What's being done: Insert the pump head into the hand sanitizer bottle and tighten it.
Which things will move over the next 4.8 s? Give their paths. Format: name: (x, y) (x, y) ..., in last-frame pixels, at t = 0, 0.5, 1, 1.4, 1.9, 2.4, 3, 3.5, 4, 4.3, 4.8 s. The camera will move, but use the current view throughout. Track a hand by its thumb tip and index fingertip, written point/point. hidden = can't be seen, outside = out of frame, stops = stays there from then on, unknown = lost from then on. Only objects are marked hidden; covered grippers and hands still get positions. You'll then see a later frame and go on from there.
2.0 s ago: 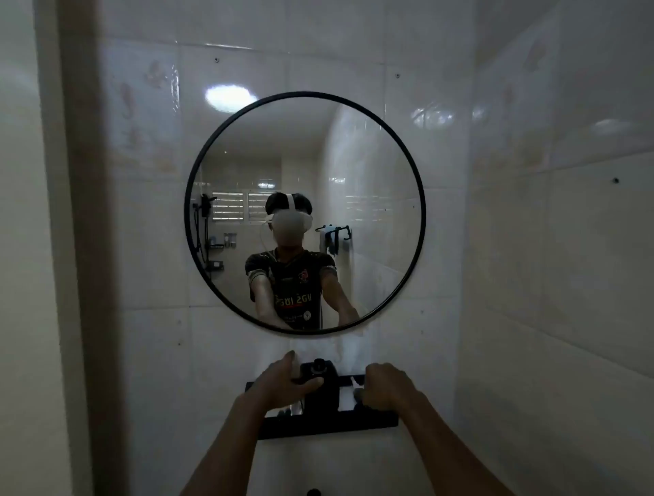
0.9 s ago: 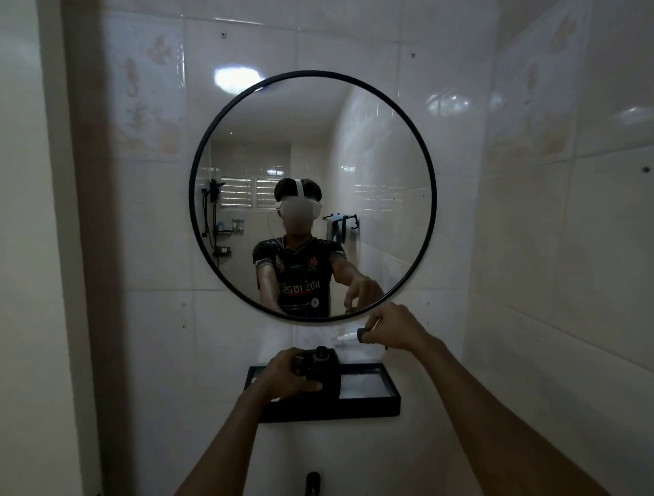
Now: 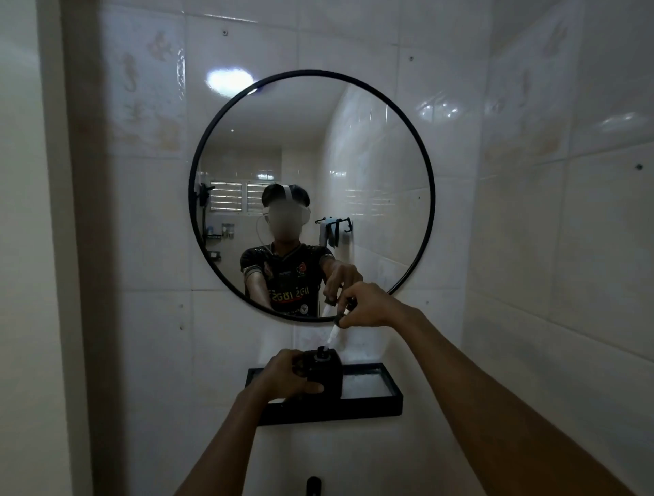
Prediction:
black pump head with white tube: (342, 317) (326, 331) (323, 338) (321, 340) stops
right hand: (338, 325)/(339, 316) (323, 339)/(324, 331) (321, 350)/(322, 343) (319, 354)/(320, 338) (321, 361)/(321, 345) (316, 359)/(319, 346) (313, 353)/(311, 344) (321, 352)/(317, 345) (317, 351)/(320, 345) (318, 352)/(321, 347) (314, 351)/(315, 345)

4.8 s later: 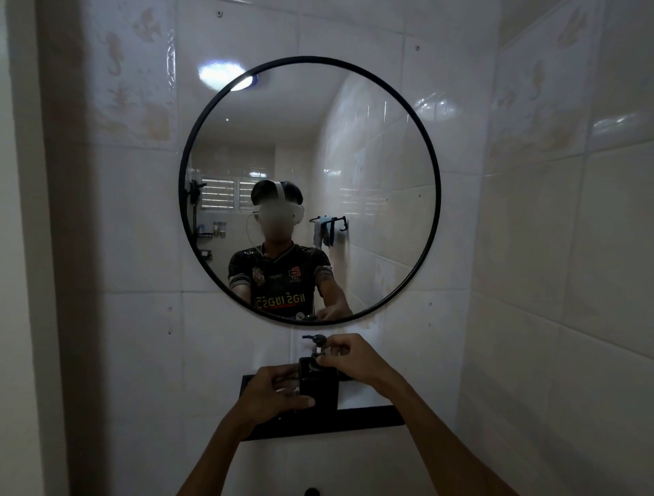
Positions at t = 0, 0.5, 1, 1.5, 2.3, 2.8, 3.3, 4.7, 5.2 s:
left hand: (314, 407)/(306, 367) (316, 407)/(308, 368) (316, 406)/(309, 368) (313, 407)/(308, 369) (316, 406)/(309, 369) (316, 407)/(309, 370) (316, 409)/(309, 371) (306, 400)/(304, 368) (301, 390)/(309, 372)
right hand: (316, 358)/(317, 352) (309, 360)/(321, 356) (311, 353)/(316, 357) (314, 361)/(316, 346) (320, 359)/(315, 354) (319, 362)/(309, 340) (316, 359)/(311, 348) (333, 344)/(329, 341) (341, 365)/(337, 357)

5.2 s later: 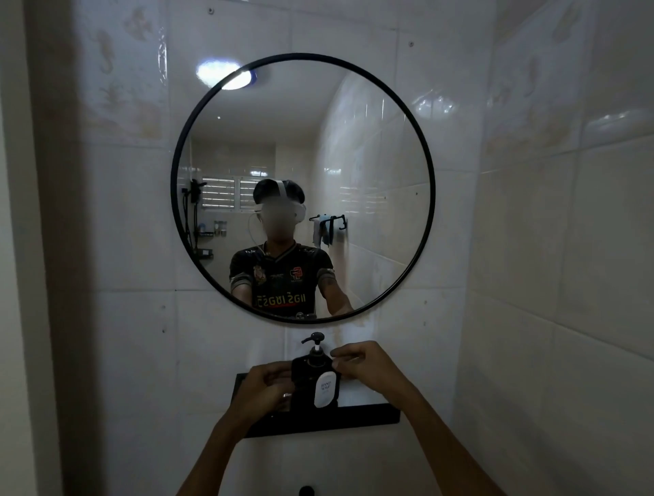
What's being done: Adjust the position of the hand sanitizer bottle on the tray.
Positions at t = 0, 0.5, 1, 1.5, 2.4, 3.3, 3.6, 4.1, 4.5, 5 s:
left hand: (294, 388)/(302, 370) (311, 401)/(305, 364) (306, 403)/(301, 366) stops
right hand: (334, 363)/(330, 355) (335, 371)/(335, 366) (337, 349)/(335, 346) (313, 343)/(316, 336) (320, 341)/(314, 334) (322, 340)/(313, 334) (322, 341)/(313, 335) (322, 341)/(314, 334) (327, 347)/(325, 335) (326, 380)/(322, 352)

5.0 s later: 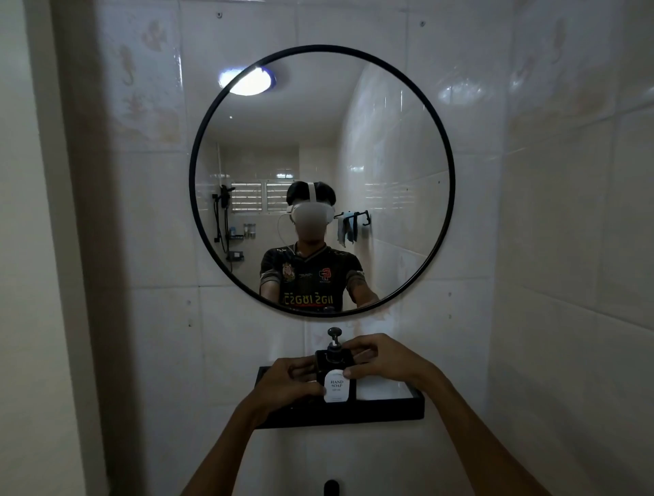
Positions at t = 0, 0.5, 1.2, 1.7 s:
black hand sanitizer bottle: (335, 377) (339, 376) (389, 374) (394, 374)
black pump head with white tube: (334, 337) (337, 334) (390, 334) (393, 335)
left hand: (323, 394)/(322, 360) (327, 392)/(328, 360) (378, 390)/(379, 360) (387, 393)/(383, 364)
right hand: (344, 373)/(341, 346) (348, 368)/(345, 344) (403, 369)/(394, 344) (412, 372)/(405, 342)

